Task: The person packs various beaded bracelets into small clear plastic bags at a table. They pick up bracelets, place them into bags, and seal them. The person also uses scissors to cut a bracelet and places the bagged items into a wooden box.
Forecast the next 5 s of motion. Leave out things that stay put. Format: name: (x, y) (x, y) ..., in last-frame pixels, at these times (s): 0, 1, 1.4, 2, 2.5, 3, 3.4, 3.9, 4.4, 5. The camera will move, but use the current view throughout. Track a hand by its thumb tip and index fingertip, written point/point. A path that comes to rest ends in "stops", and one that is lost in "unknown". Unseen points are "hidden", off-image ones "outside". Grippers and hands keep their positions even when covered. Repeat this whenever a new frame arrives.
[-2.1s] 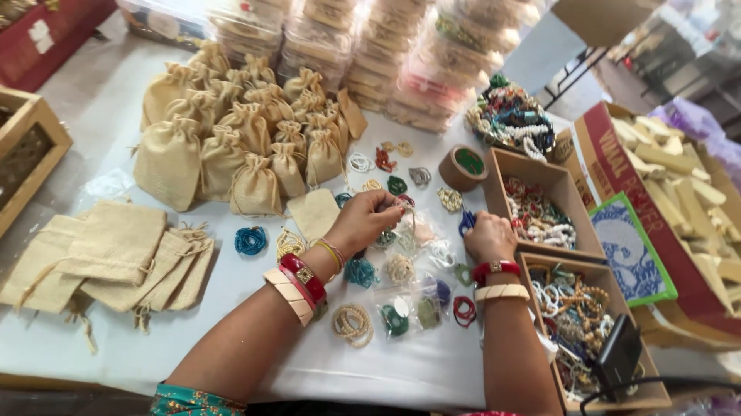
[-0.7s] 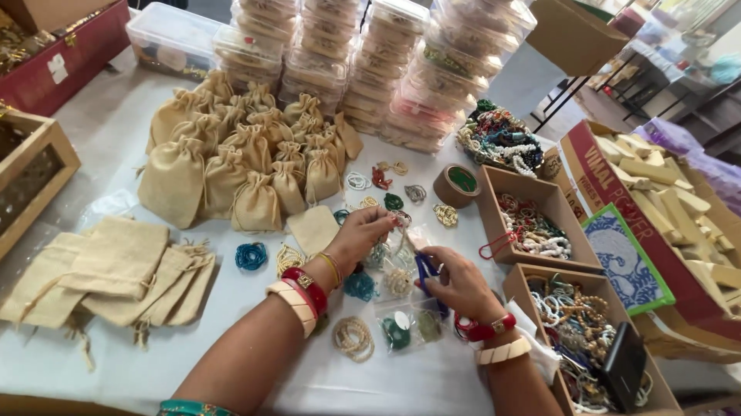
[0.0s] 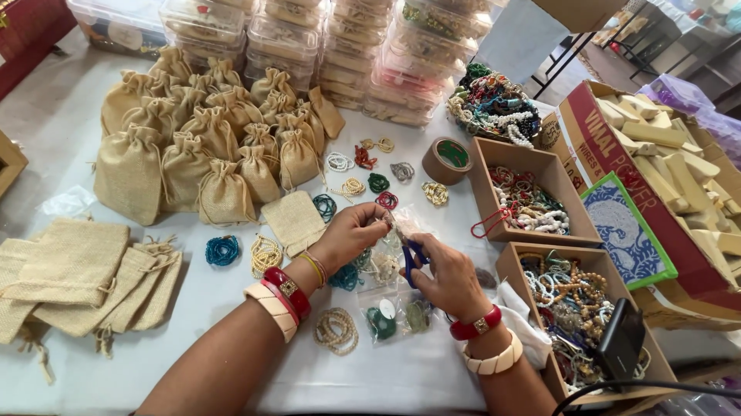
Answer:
blue-handled scissors: (409, 250) (435, 243) (419, 253) (417, 262) (415, 263) (430, 251) (463, 236) (466, 237) stops
small clear bag with pale green beads: (370, 254) (369, 256) (363, 249) (363, 261) (365, 265) (363, 262) (363, 262) (376, 261) (416, 244) (415, 249)
left hand: (388, 225)/(390, 227) (393, 227)/(394, 229) (380, 210)/(383, 214) (387, 229)/(391, 224) (384, 237)/(387, 235) (382, 217)/(381, 214) (372, 263)/(372, 234) (368, 261)/(371, 257) (411, 269)/(406, 230) (405, 251)/(403, 244)
right hand: (406, 270)/(412, 240) (432, 256)/(430, 237) (422, 274)/(419, 247) (419, 282)/(419, 247) (419, 278)/(420, 241) (428, 265)/(426, 241) (465, 252)/(476, 249) (447, 235)/(448, 219) (426, 247)/(428, 234) (428, 250)/(424, 238)

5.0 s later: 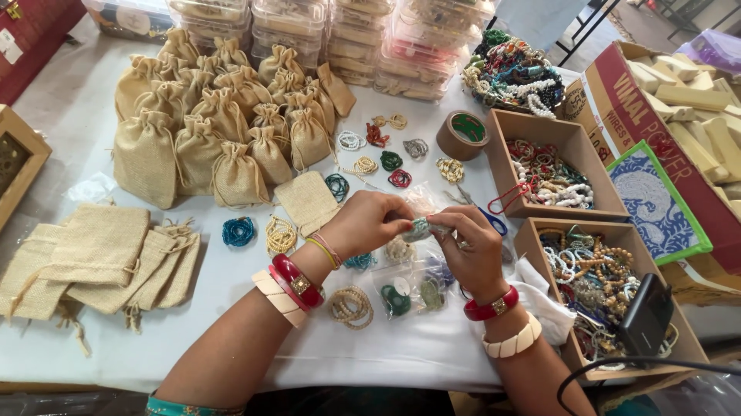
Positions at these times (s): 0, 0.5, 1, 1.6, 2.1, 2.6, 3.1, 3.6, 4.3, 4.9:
left hand: (411, 231)/(409, 223) (400, 237)/(410, 226) (408, 236)/(415, 225) (425, 235)/(421, 212) (428, 253)/(423, 231) (425, 247)/(429, 226) (425, 253)/(427, 221) (422, 222)/(413, 219) (429, 242)/(422, 221) (433, 249)/(425, 219)
right hand: (434, 229)/(431, 217) (436, 241)/(436, 222) (417, 241)/(425, 233) (417, 239)/(429, 235) (428, 249)/(426, 236) (427, 253)/(424, 233) (437, 226)/(442, 212) (429, 229)/(434, 221) (440, 223)/(444, 220) (455, 216)/(454, 216)

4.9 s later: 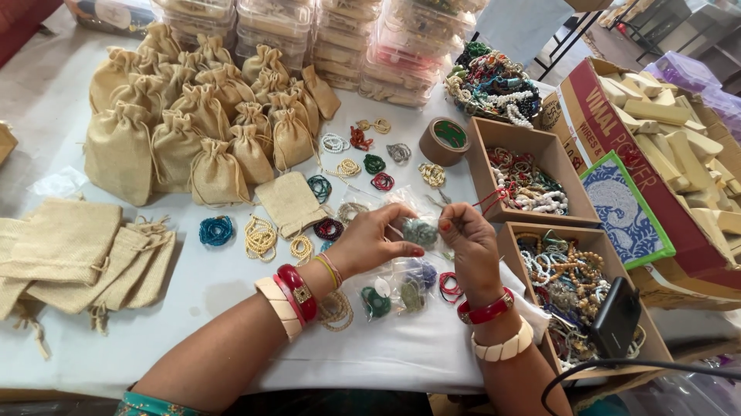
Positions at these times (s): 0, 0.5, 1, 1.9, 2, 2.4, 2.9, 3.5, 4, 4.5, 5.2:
small clear bag with pale green beads: (419, 231) (416, 216) (425, 232) (405, 226) (398, 229) (400, 236) (400, 241) (401, 243) (404, 245) (399, 250) (407, 250)
left hand: (421, 253)/(413, 224) (415, 233)/(408, 216) (418, 223)/(414, 222) (395, 231)/(391, 226) (388, 230)/(387, 227) (390, 250)/(385, 243) (394, 244)/(393, 229) (397, 247)/(400, 236) (392, 240)/(394, 240) (389, 244)/(391, 240) (402, 247)/(402, 243)
right hand: (443, 221)/(442, 220) (441, 222)/(440, 223) (450, 218)/(447, 224) (412, 239)/(412, 222) (416, 239)/(417, 226) (415, 250)/(416, 230) (426, 243)/(423, 234) (423, 247)/(426, 234) (429, 243)/(432, 240) (418, 247)/(425, 235) (422, 246)/(425, 241)

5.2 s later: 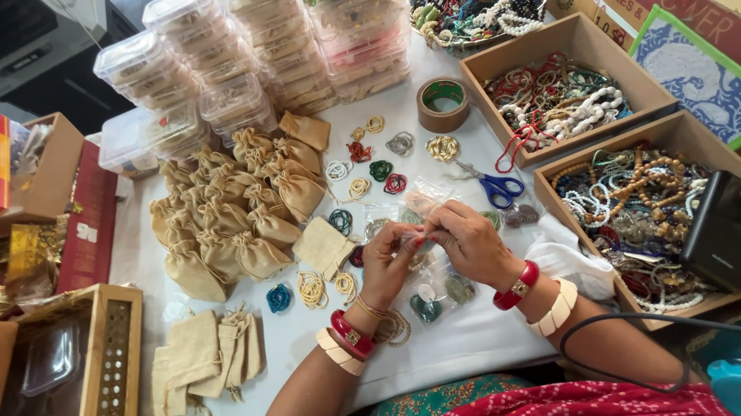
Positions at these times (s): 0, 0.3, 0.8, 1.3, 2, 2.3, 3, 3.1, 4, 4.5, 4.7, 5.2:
small clear bag with pale green beads: (421, 242) (415, 243) (413, 239) (426, 232) (428, 211) (424, 213) (431, 212) (434, 210) (491, 167) stops
left hand: (418, 238)/(418, 233) (411, 233)/(410, 236) (404, 228)/(405, 227) (423, 224)/(423, 222) (434, 192)/(431, 192) (427, 196)/(426, 196) (424, 194)/(426, 196) (428, 193)/(430, 196) (443, 109)/(425, 95) (196, 227)/(176, 209) (61, 352)/(36, 349) outside
right hand: (432, 234)/(432, 229) (426, 238)/(428, 232) (428, 228)/(430, 223) (444, 213)/(448, 210) (449, 196)/(453, 197) (444, 195)/(449, 197) (448, 195)/(451, 191) (451, 194)/(454, 191) (444, 247)/(445, 240) (429, 253)/(432, 251) (428, 251)/(429, 253) (460, 237)/(460, 234)

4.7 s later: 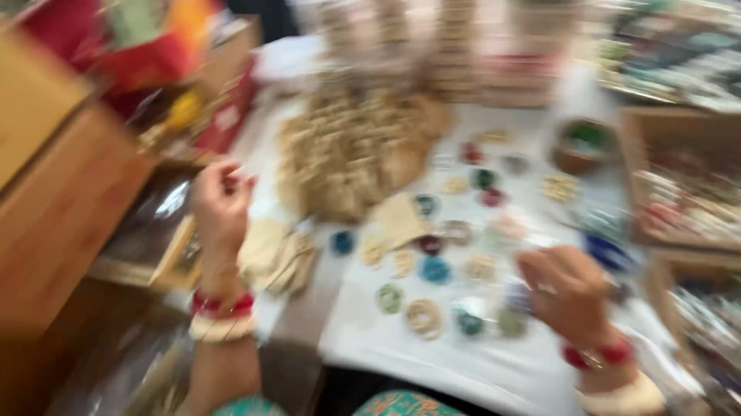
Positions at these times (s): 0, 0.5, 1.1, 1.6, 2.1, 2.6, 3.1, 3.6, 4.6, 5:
small clear zip bag: hidden hidden (184, 206) (165, 183) (188, 165) (487, 243) (542, 248) (532, 248) (492, 192) (483, 184)
left hand: (247, 177)/(237, 166) (183, 202)/(178, 201) (191, 207)/(176, 209) (167, 187)/(145, 202) (186, 169)/(187, 177) (475, 243)/(468, 236) (541, 279)/(549, 230) (523, 294)/(550, 246) (514, 211)/(501, 184) (505, 198)/(490, 174)
right hand: (526, 263)/(527, 264) (558, 275)/(559, 273) (575, 274)/(580, 273) (548, 277)/(550, 269) (542, 275)/(543, 266) (528, 273)/(528, 259) (549, 274)/(541, 264) (534, 259)/(530, 254) (573, 198)/(576, 175) (565, 197)/(567, 177)

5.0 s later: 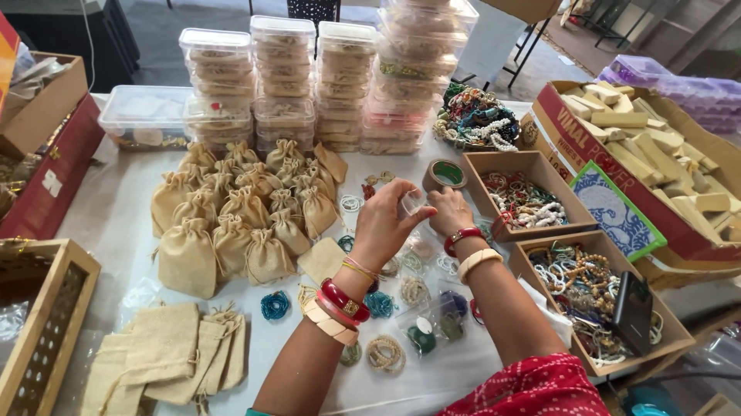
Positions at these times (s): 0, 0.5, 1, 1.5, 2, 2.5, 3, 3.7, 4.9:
grey beaded bracelet: hidden hidden (429, 219) (436, 230) (430, 235) (427, 231) (429, 236) (430, 236) (441, 223)
small clear zip bag: (412, 203) (406, 208) (416, 221) (429, 234) (425, 239) (422, 234) (424, 240) (426, 239) (436, 225)
left hand: (435, 210)/(413, 195) (428, 216)/(406, 197) (434, 235)/(416, 223) (436, 255)/(437, 251) (438, 256)/(439, 248) (441, 252)/(437, 247) (440, 255)/(441, 247) (441, 259)/(438, 250) (446, 242)/(439, 195)
right hand: (431, 211)/(427, 197) (399, 212)/(397, 207) (437, 215)/(439, 207) (442, 236)/(438, 220) (440, 244)/(444, 229) (441, 232)/(441, 220) (443, 239)/(439, 228) (441, 245)/(438, 238) (448, 229)/(456, 210)

